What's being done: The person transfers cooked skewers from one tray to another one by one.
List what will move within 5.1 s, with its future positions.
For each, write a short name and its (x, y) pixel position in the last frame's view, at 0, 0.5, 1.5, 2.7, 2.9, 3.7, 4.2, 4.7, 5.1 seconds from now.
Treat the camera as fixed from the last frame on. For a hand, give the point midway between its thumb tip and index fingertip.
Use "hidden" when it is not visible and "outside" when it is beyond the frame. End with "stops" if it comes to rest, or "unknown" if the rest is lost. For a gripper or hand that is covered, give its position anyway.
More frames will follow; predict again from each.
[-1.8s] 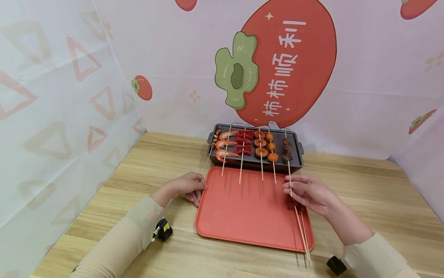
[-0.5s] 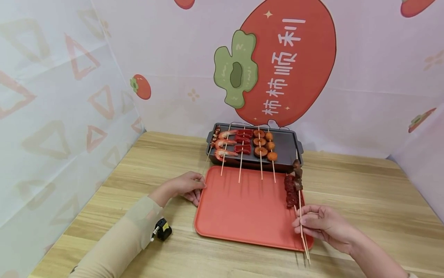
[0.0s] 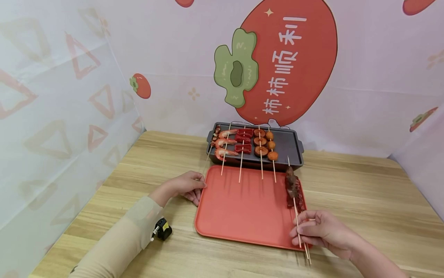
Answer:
brown meat skewer: (293, 192) (287, 198) (285, 203) (282, 206) stops
right hand: (295, 228) (290, 238) (290, 242) (287, 236) (288, 233) (284, 171) (276, 167) (269, 168) (269, 169)

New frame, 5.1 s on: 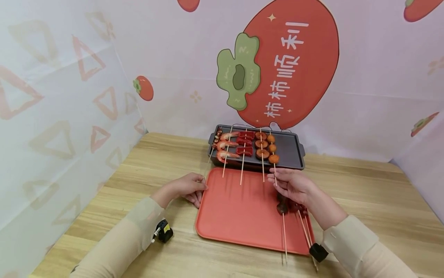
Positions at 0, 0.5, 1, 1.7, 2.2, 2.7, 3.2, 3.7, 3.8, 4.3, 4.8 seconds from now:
orange ball skewer: (274, 159) (276, 161) (285, 163) (289, 178) (284, 194) (280, 205) (279, 214) (281, 217) stops
right hand: (270, 172) (272, 174) (279, 177) (286, 197) (283, 216) (279, 228) (277, 239) (280, 242) (279, 241) (275, 239) (273, 242)

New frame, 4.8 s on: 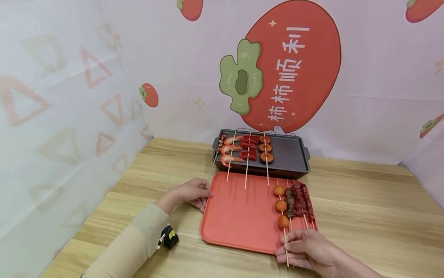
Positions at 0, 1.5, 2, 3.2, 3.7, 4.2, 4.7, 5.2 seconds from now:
right hand: (278, 246) (290, 209) (286, 175) (262, 172) (260, 173) (260, 174) (261, 175) (266, 175)

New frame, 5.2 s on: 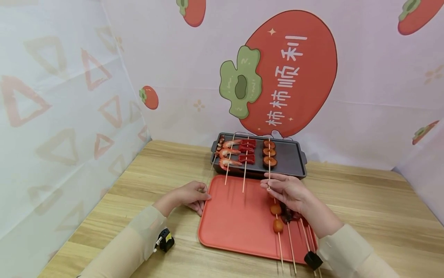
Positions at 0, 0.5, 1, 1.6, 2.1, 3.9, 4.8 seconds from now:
mushroom skewer: (270, 161) (271, 164) (272, 168) (271, 180) (271, 189) (264, 216) (263, 217)
right hand: (264, 178) (266, 182) (268, 189) (268, 202) (267, 214) (259, 250) (258, 247)

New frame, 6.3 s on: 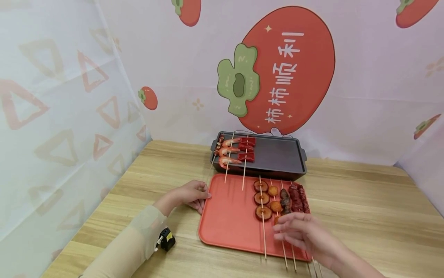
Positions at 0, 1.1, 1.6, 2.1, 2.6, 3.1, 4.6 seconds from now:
left hand: (205, 197) (205, 197) (205, 197) (205, 197) (202, 198) (194, 170) (236, 163)
right hand: (278, 223) (320, 207) (309, 215) (309, 221) stops

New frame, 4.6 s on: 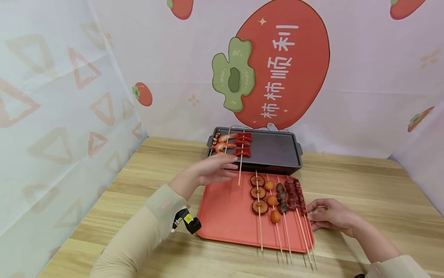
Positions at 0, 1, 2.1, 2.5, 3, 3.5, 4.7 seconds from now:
red pepper skewer: (242, 152) (242, 152) (245, 152) (244, 153) (248, 154) (246, 150) (245, 176)
left hand: (232, 159) (242, 165) (247, 170) (247, 173) (249, 178) (246, 176) (241, 211)

